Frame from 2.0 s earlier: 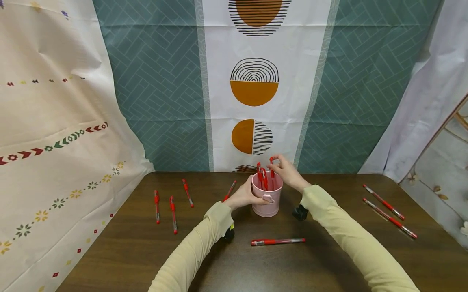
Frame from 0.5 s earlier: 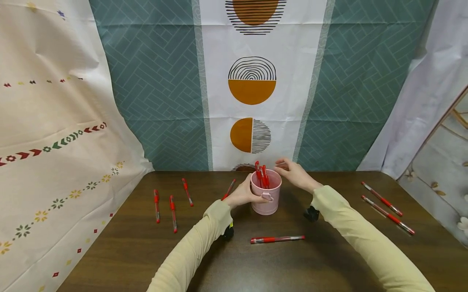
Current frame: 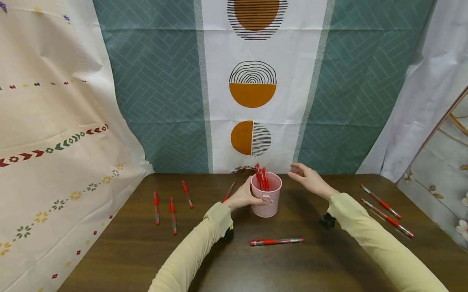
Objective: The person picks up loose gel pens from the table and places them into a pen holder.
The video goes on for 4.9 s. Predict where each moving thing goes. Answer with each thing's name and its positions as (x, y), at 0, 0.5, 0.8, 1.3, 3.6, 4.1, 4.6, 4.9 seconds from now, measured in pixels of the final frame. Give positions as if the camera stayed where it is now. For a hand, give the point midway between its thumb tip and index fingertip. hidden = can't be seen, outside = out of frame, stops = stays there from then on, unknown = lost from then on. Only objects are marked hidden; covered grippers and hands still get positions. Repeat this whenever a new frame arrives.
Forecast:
red gel pen: (381, 202) (381, 202) (381, 202) (381, 202) hidden hidden hidden (365, 181)
right hand: (287, 169) (306, 171) (320, 173) (356, 170) unknown

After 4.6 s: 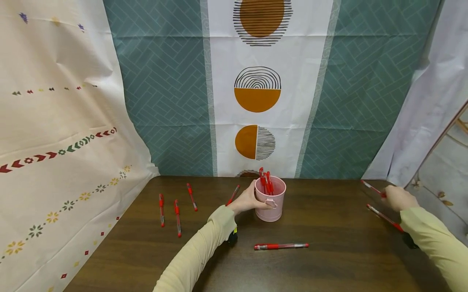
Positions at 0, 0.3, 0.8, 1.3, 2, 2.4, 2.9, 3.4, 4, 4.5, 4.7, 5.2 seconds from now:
red gel pen: hidden (369, 187) (356, 182) (342, 178) (322, 172) (313, 169) (302, 172) (294, 177) (287, 179) (285, 180) (282, 179) (277, 182)

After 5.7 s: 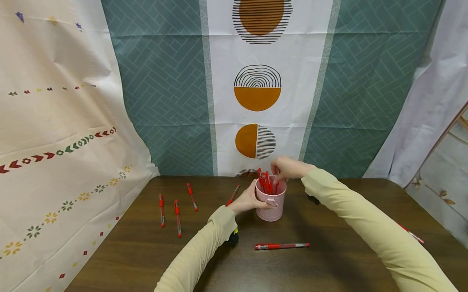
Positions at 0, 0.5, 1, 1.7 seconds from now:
right hand: (272, 180) (270, 182) (268, 177) (293, 168)

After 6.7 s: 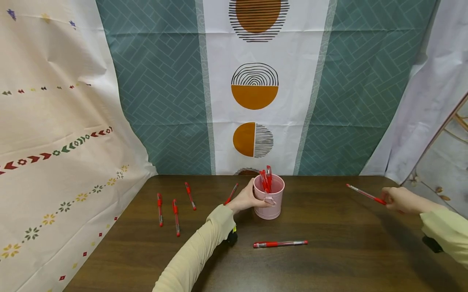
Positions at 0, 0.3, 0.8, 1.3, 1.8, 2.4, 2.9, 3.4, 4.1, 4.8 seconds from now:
red gel pen: (370, 196) (360, 191) (336, 180) (314, 174) (301, 170) (292, 170) (292, 171) (292, 172) (288, 177) (284, 176)
right hand: (383, 205) (372, 199) (349, 188) (328, 180) (314, 175) (306, 173) (307, 172) (303, 172) (294, 171) (283, 169)

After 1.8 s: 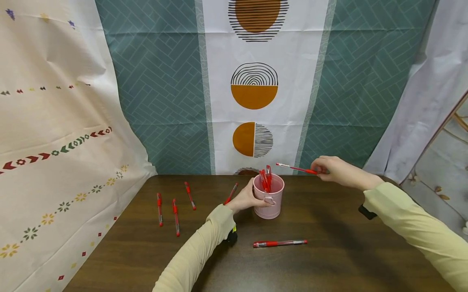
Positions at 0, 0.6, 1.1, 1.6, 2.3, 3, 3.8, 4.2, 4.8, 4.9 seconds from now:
red gel pen: (301, 170) (292, 169) (292, 171) (292, 171) (288, 176) (284, 176) (280, 179) (276, 178) stops
right hand: (314, 175) (305, 172) (307, 171) (303, 171) (293, 171) (283, 169) (276, 171) (271, 169) (267, 169) (267, 169)

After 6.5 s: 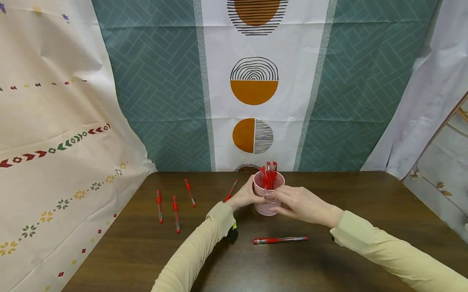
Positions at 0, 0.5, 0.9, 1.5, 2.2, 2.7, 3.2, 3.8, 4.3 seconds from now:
red gel pen: (281, 239) (281, 239) (281, 239) (281, 239) (279, 238) (280, 230) (260, 222) (264, 201) (276, 176)
right hand: (268, 207) (261, 231) (258, 240) (256, 243) (257, 242) (261, 234) (260, 225) (261, 202) (267, 176)

